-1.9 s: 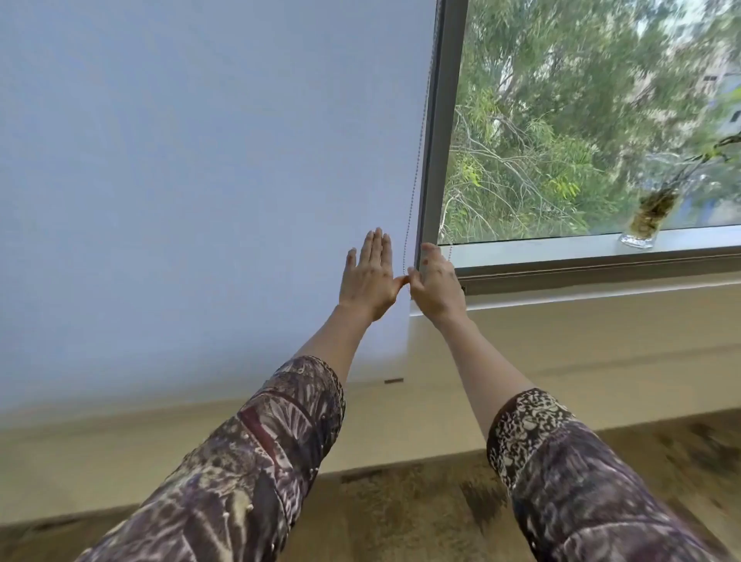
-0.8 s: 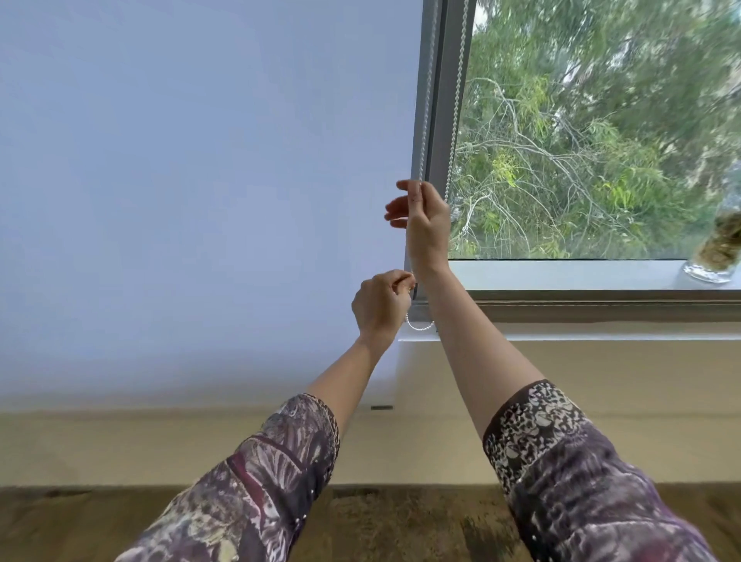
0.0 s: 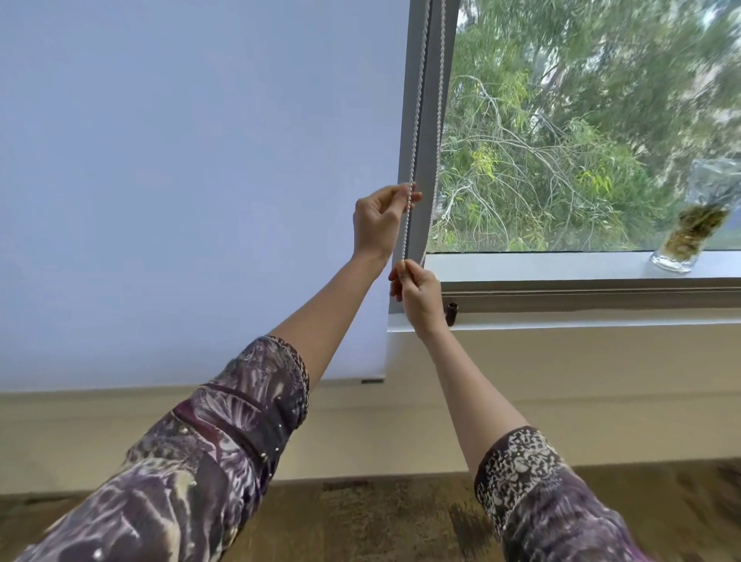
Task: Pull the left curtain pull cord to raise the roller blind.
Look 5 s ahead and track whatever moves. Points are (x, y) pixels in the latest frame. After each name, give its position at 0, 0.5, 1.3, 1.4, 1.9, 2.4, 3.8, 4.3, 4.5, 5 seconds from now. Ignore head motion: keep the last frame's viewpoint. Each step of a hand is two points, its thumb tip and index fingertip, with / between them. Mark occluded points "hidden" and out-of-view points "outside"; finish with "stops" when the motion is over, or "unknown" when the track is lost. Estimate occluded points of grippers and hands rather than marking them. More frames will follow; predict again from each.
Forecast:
white roller blind: (197, 191) (201, 190) (204, 183) (204, 183) (203, 173) (209, 168) (206, 125) (203, 107) (201, 98) (205, 90)
white beaded pull cord: (413, 168) (412, 177) (394, 176) (394, 175) (394, 166) (414, 191) (387, 182) (390, 181) (423, 175) (407, 145)
left hand: (403, 191)/(412, 193) (405, 213)/(408, 212) (385, 267)/(392, 270) (382, 274)/(390, 279) (379, 309)/(386, 316) (370, 315)/(384, 311) (396, 93)/(404, 96) (402, 86)/(414, 92) (403, 123)/(411, 126) (401, 171)/(410, 174)
right hand: (402, 268)/(392, 285) (402, 288)/(393, 303) (408, 154)/(393, 159) (402, 141)/(388, 147) (405, 44)/(388, 47) (413, 100)/(399, 108) (385, 290)/(378, 301) (379, 314)/(374, 326) (385, 297)/(381, 293) (422, 174)/(414, 168)

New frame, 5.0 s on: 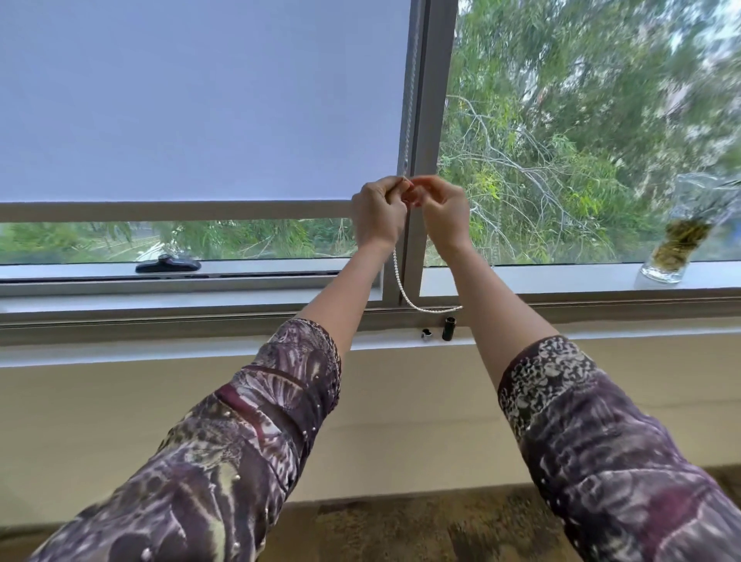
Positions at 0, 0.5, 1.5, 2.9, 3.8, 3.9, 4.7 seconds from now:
white roller blind: (199, 107) (198, 85) outside outside outside outside outside
white beaded pull cord: (406, 162) (415, 167) (426, 93) (419, 66) (419, 81) (421, 81) (405, 68)
left hand: (401, 188)/(410, 191) (406, 236)/(414, 241) (411, 197)/(419, 196) outside (411, 125)/(420, 125) (411, 139)/(419, 139) (385, 239)/(387, 245)
right hand: (422, 191)/(413, 185) (426, 93)/(415, 97) (424, 106)/(409, 110) (395, 249)/(383, 258) (428, 32)/(421, 38) (424, 11)/(417, 17) (405, 61)/(401, 66)

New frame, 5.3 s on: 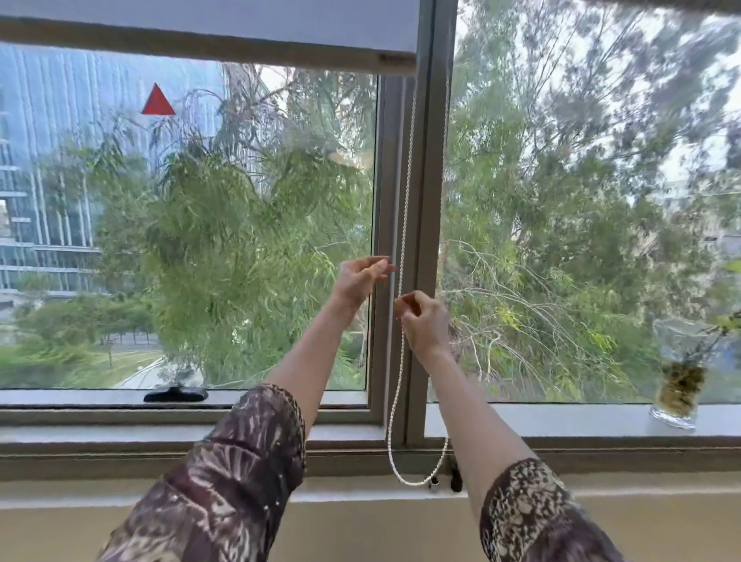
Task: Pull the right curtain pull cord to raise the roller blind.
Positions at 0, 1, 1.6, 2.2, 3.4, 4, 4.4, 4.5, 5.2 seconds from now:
white roller blind: (208, 30) outside outside outside hidden hidden hidden hidden hidden
white beaded pull cord: (403, 255) (387, 236) (362, 225) (372, 197) (391, 133) (366, 84) (377, 12) (375, 18) (382, 146)
left hand: (383, 267)/(390, 265) (384, 258)/(390, 256) (356, 296)/(361, 294) (330, 240)/(345, 231) (360, 186)/(375, 180) (348, 207)/(368, 207) (367, 21)/(376, 24) (378, 51)/(387, 59) (394, 171)/(403, 178)
right hand: (399, 303)/(395, 308) (397, 308)/(391, 306) (363, 179)/(363, 175) (361, 209)/(365, 208) (407, 189)/(389, 198) (366, 89)/(360, 97) (364, 161)/(353, 164) (366, 198)/(353, 200) (371, 305)/(368, 305)

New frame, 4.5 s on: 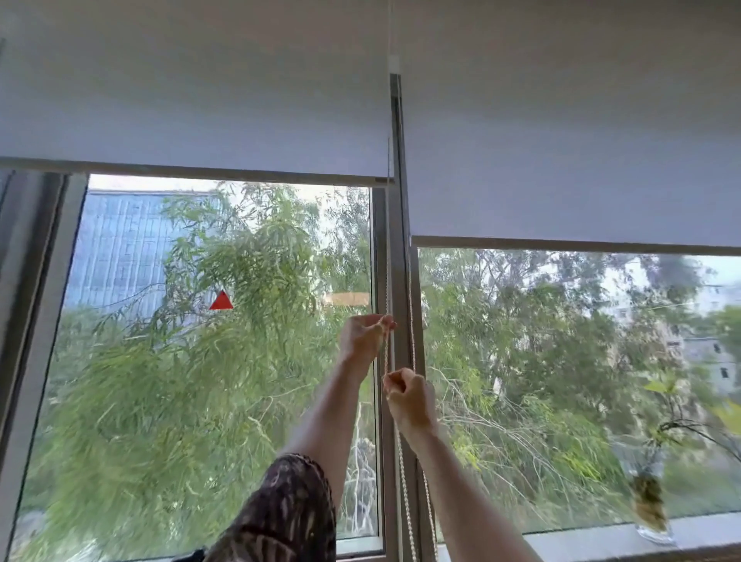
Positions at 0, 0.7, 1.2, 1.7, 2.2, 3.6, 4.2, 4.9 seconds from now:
white roller blind: (195, 90) (224, 117) (230, 139) (228, 130) (202, 89) (210, 78) (212, 44) hidden
white beaded pull cord: (388, 307) (393, 354) (403, 361) (408, 361) (391, 330) (407, 342) (396, 316) (399, 347)
left hand: (390, 319)/(395, 323) (401, 367)/(405, 370) (405, 413)/(412, 413) (404, 423)/(403, 421) (395, 354)/(396, 356) (406, 423)/(417, 417) (398, 352)/(400, 354) (401, 375)/(404, 370)
right hand: (389, 385)/(382, 386) (395, 446)/(392, 447) (413, 350)/(406, 355) (413, 378)/(403, 381) (387, 422)/(377, 433) (413, 382)/(409, 383) (399, 448)/(393, 450) (400, 498)/(398, 499)

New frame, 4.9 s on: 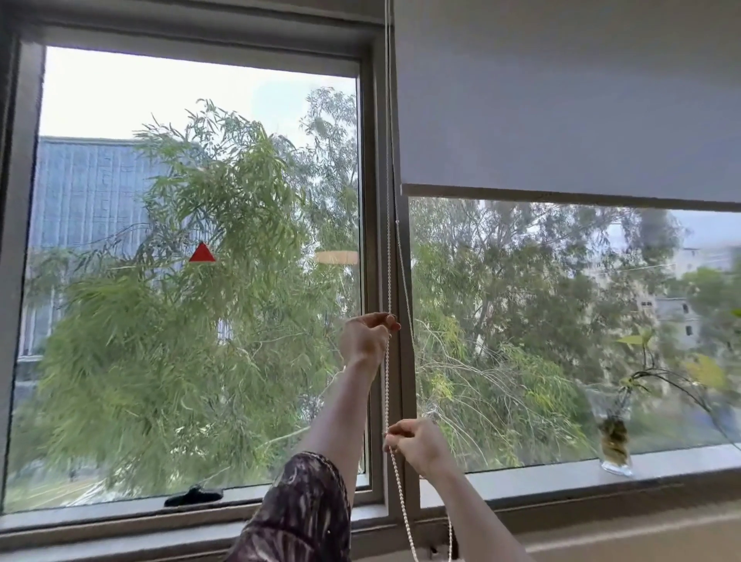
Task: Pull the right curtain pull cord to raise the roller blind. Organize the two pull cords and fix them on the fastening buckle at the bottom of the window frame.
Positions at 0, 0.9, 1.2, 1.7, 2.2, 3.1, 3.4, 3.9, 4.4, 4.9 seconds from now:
white beaded pull cord: (388, 295) (381, 334) (382, 344) (385, 359) (402, 377) (407, 387) (407, 396) (417, 402) (419, 404) (411, 408)
left hand: (390, 323)/(392, 318) (377, 399)/(387, 388) (379, 418)/(382, 414) (385, 446)/(386, 439) (410, 483)/(409, 479) (412, 517)/(412, 516) (407, 528)/(407, 526) (407, 533)/(415, 528) (420, 492)/(421, 486) (414, 501)/(414, 497)
right hand: (387, 439)/(384, 440) (382, 358)/(382, 356) (382, 385)/(381, 386) (386, 410)/(383, 412) (405, 442)/(403, 446) (411, 481)/(409, 485) (406, 488)/(404, 491) (412, 502)/(410, 503) (425, 499)/(418, 498) (422, 517)/(418, 505)

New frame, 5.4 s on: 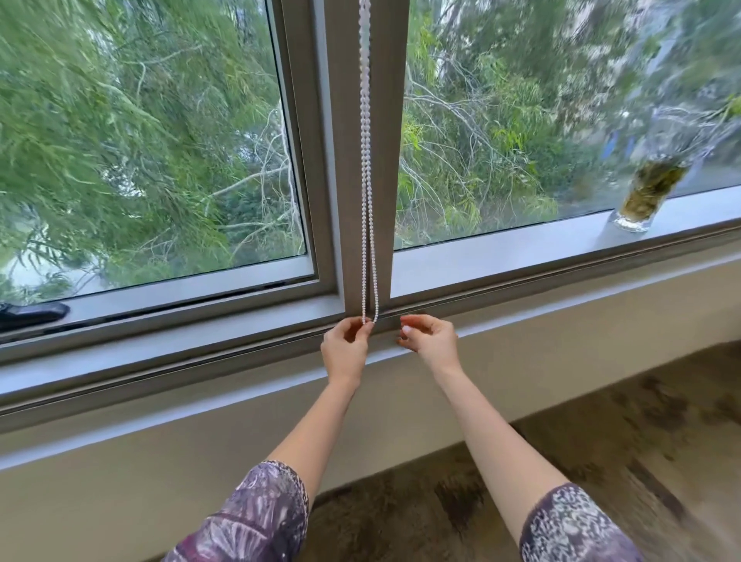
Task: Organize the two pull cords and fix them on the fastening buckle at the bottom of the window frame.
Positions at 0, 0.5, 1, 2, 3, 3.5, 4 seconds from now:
white beaded pull cord: (367, 168) (358, 174) (357, 171) (355, 179) (360, 178) (364, 180) (383, 179)
small black cord buckle: hidden hidden (396, 340) (362, 325) (355, 328) (353, 336) (365, 335)
left hand: (370, 325)/(370, 326) (361, 334)/(361, 331) (361, 332)/(360, 330) (356, 340)/(358, 333) (355, 343)/(359, 339) (356, 348)/(354, 333) (372, 347)/(371, 338)
right hand: (407, 332)/(403, 323) (414, 348)/(399, 338) (405, 349)/(396, 343) (363, 334)/(359, 316) (356, 335)/(349, 321) (358, 342)/(347, 333) (375, 343)/(371, 335)

